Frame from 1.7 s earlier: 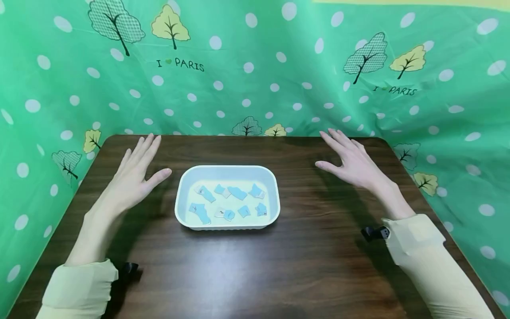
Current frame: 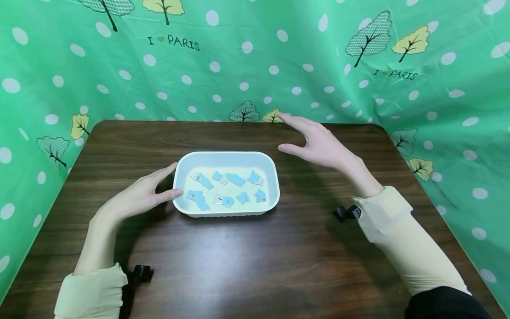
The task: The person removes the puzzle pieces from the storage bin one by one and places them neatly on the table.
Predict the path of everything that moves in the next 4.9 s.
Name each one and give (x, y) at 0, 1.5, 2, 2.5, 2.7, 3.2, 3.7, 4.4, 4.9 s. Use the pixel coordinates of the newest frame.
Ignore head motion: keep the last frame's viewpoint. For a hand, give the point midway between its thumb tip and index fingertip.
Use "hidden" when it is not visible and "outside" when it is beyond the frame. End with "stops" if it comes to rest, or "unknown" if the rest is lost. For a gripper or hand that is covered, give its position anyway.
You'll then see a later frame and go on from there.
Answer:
right hand: (286, 130) (226, 144) (214, 160) (208, 170) (206, 172) (205, 178) (204, 175) stops

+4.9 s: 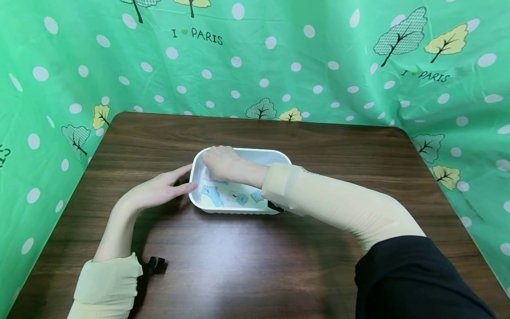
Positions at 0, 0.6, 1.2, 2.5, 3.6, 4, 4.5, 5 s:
light blue puzzle piece: hidden (215, 177) (232, 164) (304, 157) (301, 167) stops
right hand: (220, 170) (220, 176) (238, 163) (313, 156) (310, 165) (310, 158) (295, 144) (248, 155)

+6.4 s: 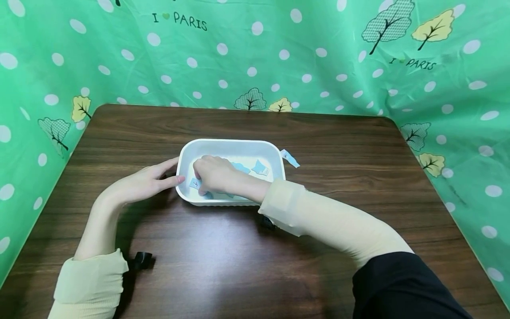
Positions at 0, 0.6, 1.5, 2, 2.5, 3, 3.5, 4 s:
light blue puzzle piece: (197, 185) (197, 187) (202, 189) (211, 181) (240, 162) (273, 148) (306, 151) (311, 157)
right hand: (207, 189) (207, 190) (204, 187) (212, 173) (239, 152) (276, 142) (311, 142) (315, 149)

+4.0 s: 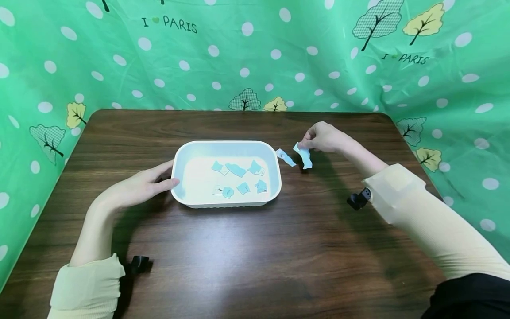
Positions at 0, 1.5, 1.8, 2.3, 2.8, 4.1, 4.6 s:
right hand: (309, 147) (308, 142) (297, 131) (252, 143) (229, 177) (232, 191) (231, 192)

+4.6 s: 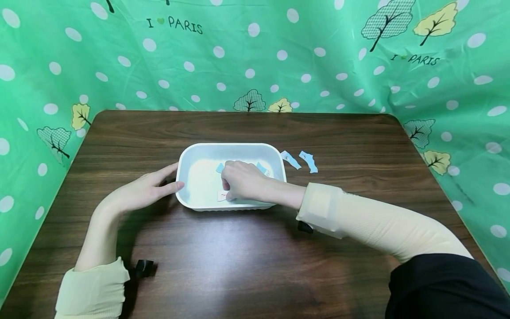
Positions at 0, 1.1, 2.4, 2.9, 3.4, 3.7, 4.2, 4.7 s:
blue and white puzzle piece: (226, 195) (241, 173) (308, 162) (299, 178) (296, 185) stops
right hand: (236, 195) (248, 172) (316, 161) (308, 178) (304, 185) (303, 186) (305, 184) (301, 145)

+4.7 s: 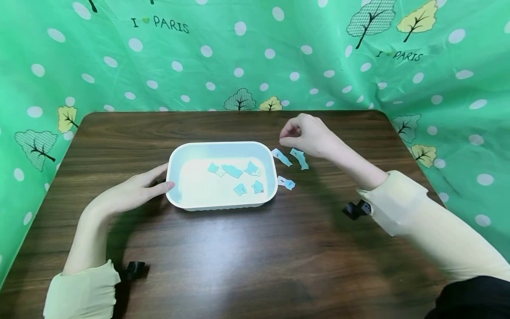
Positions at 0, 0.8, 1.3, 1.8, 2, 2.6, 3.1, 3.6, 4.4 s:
right hand: (289, 142) (225, 164) (224, 171) stops

